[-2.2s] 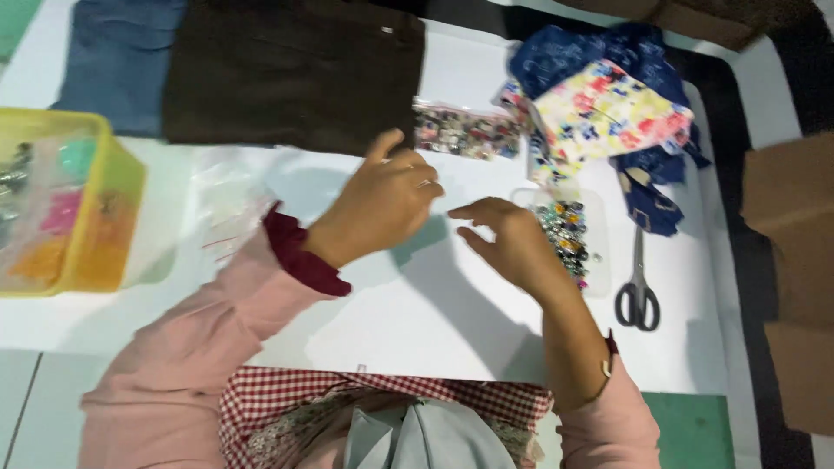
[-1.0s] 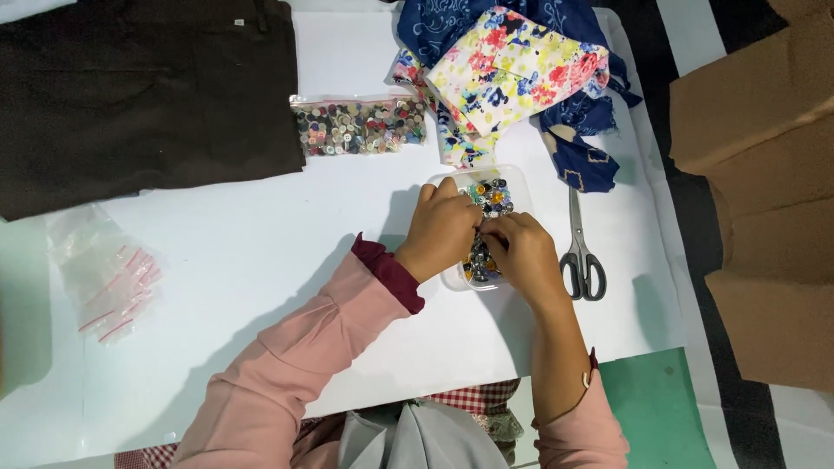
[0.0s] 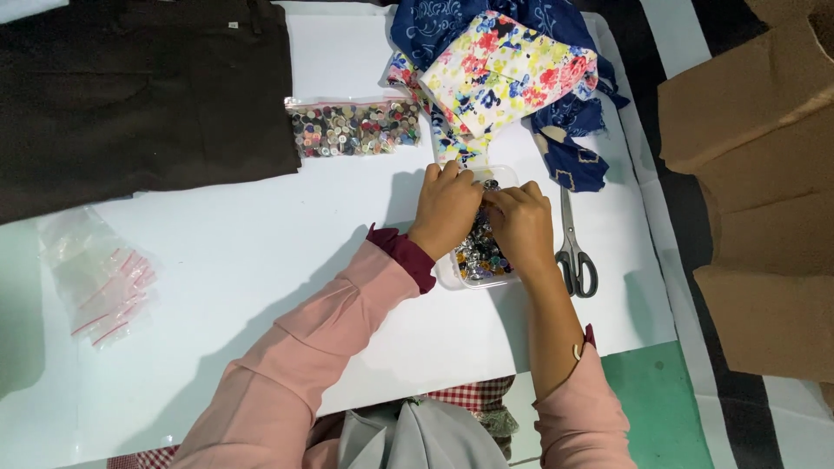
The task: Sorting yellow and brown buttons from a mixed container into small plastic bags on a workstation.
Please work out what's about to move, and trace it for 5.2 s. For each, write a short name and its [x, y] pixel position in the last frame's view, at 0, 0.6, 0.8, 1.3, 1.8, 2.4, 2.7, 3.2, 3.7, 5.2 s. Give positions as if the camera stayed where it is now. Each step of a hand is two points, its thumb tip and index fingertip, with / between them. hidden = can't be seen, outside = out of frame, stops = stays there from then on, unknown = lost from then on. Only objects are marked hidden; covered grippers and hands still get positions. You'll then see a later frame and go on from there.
left hand: [475, 191]/[472, 202] [447, 217]/[444, 211] [388, 215]/[387, 208] [322, 231]/[324, 222] [344, 230]/[348, 214] [460, 235]/[457, 239] [463, 226]/[460, 243] [473, 228]/[478, 218] [414, 227]/[424, 209] [342, 242]/[345, 223]
right hand: [493, 207]/[486, 197] [479, 204]/[476, 192] [423, 217]/[412, 198] [345, 224]/[328, 193] [380, 221]/[367, 198] [503, 232]/[493, 229] [497, 238]/[491, 233] [487, 227]/[483, 222] [486, 228]/[478, 221] [410, 211]/[404, 198]

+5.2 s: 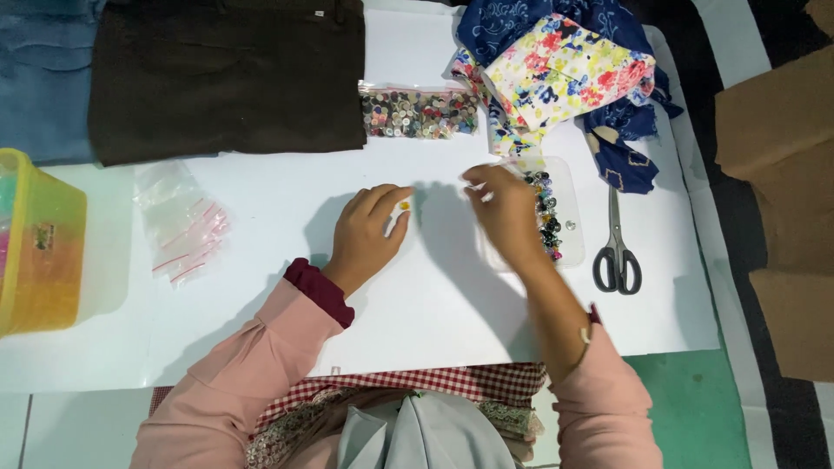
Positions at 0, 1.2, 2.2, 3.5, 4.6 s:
yellow button: hidden hidden [434, 216] [407, 215] [407, 215]
left hand: [404, 211]/[411, 192] [512, 227]/[511, 228] [399, 224]/[394, 214] [488, 247]/[491, 242] [521, 243]/[511, 245]
right hand: [469, 190]/[465, 175] [542, 239]/[539, 230] [437, 224]/[433, 211] [556, 247]/[547, 238] [546, 240]/[545, 234]

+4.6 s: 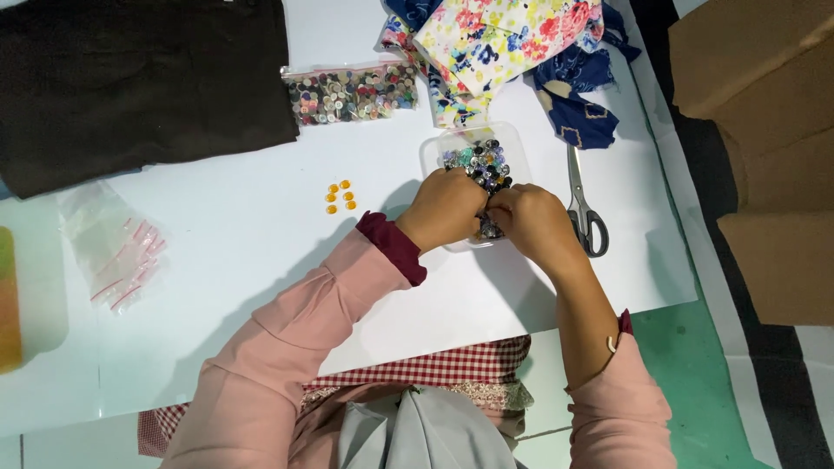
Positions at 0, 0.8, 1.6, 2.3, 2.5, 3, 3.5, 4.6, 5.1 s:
yellow button: hidden hidden hidden hidden [415, 194] [322, 224] [328, 220] stops
yellow button: hidden hidden hidden [471, 177] [424, 178] [383, 201] [349, 219] hidden [354, 216]
left hand: [473, 218]/[463, 221] [472, 232]/[472, 231] [473, 218]/[466, 220] [453, 198]/[460, 190] [409, 199]/[414, 190] [311, 227]/[313, 219] [322, 226]/[326, 216] [422, 204]/[425, 192] [488, 154]/[488, 155]
right hand: [496, 211]/[494, 205] [500, 204]/[496, 197] [499, 200]/[496, 192] [474, 181]/[473, 172] [424, 179]/[423, 171] [356, 210]/[354, 208] [353, 221]/[354, 218] [511, 169]/[509, 164] [510, 181]/[507, 174]

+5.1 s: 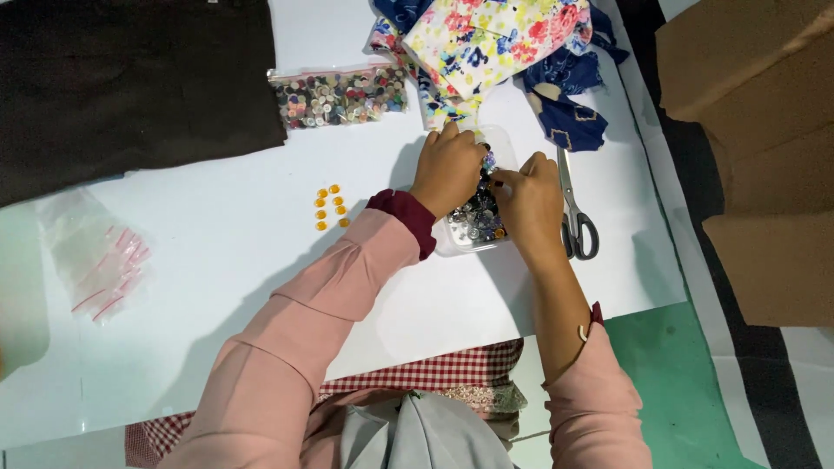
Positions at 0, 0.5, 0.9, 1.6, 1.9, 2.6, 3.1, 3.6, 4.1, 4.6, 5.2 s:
yellow button: hidden hidden [466, 164] [326, 233] stops
yellow button: hidden hidden hidden [368, 232] [363, 231] [352, 229] [345, 228] stops
yellow button: hidden hidden hidden hidden hidden hidden hidden hidden hidden [469, 190] [353, 220]
left hand: [479, 159]/[478, 159] [476, 162]/[475, 162] [470, 169]/[475, 157] [323, 239]/[321, 226] [320, 246]/[318, 237] [364, 249]/[365, 238] [490, 233]/[491, 236] [487, 222]/[490, 222] [463, 178]/[466, 172] [463, 197]/[462, 187] [347, 228]/[344, 220]
right hand: [500, 185]/[497, 178] [493, 188]/[498, 184] [498, 175]/[503, 173] [365, 231]/[366, 224] [348, 238]/[351, 233] [414, 211]/[413, 202] [518, 221]/[514, 216] [513, 217]/[514, 212] [503, 201]/[503, 194] [473, 200]/[473, 188] [450, 198]/[450, 188]

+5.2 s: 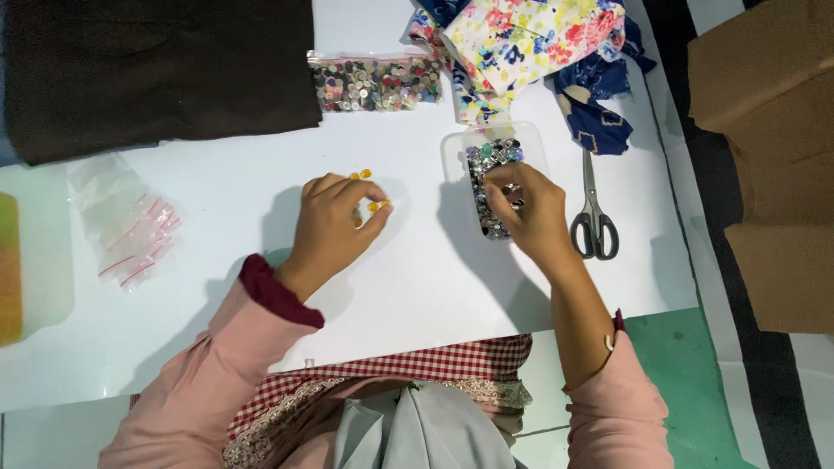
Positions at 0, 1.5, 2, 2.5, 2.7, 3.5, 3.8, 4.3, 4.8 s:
yellow button: [386, 203] hidden [358, 228] stops
small clear zip bag: hidden hidden hidden [114, 244] [119, 255] [155, 248] [267, 208] [289, 171] [302, 178]
left hand: [382, 210]/[380, 201] [305, 238]/[297, 222] [103, 275]/[56, 240] [118, 272]/[92, 244] [98, 266]/[88, 252] [137, 240]/[139, 221] [261, 191]/[263, 178] [299, 154]/[284, 159] [315, 170]/[295, 171]
right hand: [486, 187]/[486, 177] [348, 228]/[345, 224] [162, 276]/[152, 269] [132, 236]/[105, 227] [134, 240]/[117, 235] [153, 229]/[135, 226] [270, 174]/[263, 176] [292, 141]/[285, 136] [311, 170]/[307, 162]

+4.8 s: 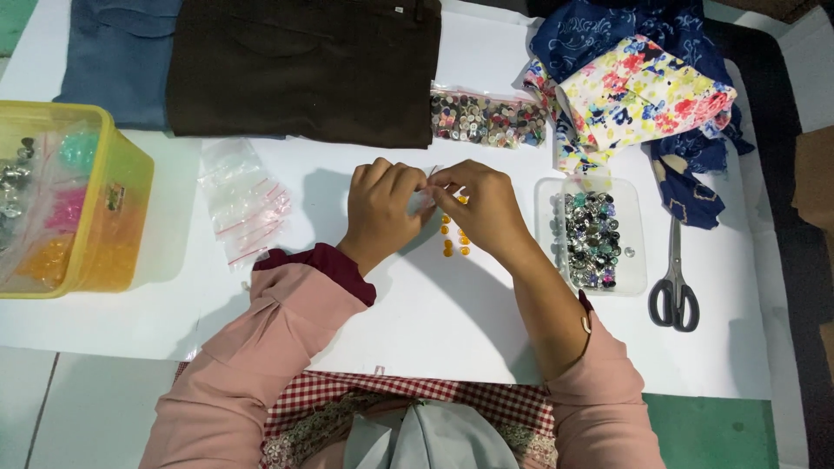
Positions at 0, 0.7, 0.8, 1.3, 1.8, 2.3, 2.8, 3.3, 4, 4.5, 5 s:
yellow button: hidden hidden hidden hidden hidden hidden [434, 174] [425, 185] [412, 200] [411, 200] hidden
yellow button: [464, 199] [464, 199] [464, 199] [464, 199] [464, 199] [464, 199] [464, 199] [464, 199] [467, 200] [469, 200] [438, 188]
yellow button: [463, 219] [463, 219] [463, 219] [463, 219] [463, 219] [463, 219] [463, 219] [463, 219] [470, 209] [476, 202] [450, 183]
left hand: [433, 191]/[420, 189] [453, 215]/[446, 168] [451, 218]/[446, 170] [442, 206]/[436, 171] [445, 204]/[430, 164] [447, 203]/[431, 163] [449, 203]/[431, 162] [446, 202]/[430, 161] [449, 204]/[432, 161] [447, 204]/[431, 161] [452, 209]/[436, 170]
right hand: [433, 191]/[431, 183] [435, 200]/[434, 191] [437, 202]/[437, 193] [447, 190]/[441, 176] [468, 199]/[457, 191] [460, 207]/[452, 193] [432, 181]/[433, 164] [458, 176]/[455, 162] [474, 216]/[467, 206] [470, 209]/[469, 199] [446, 189]/[439, 173]

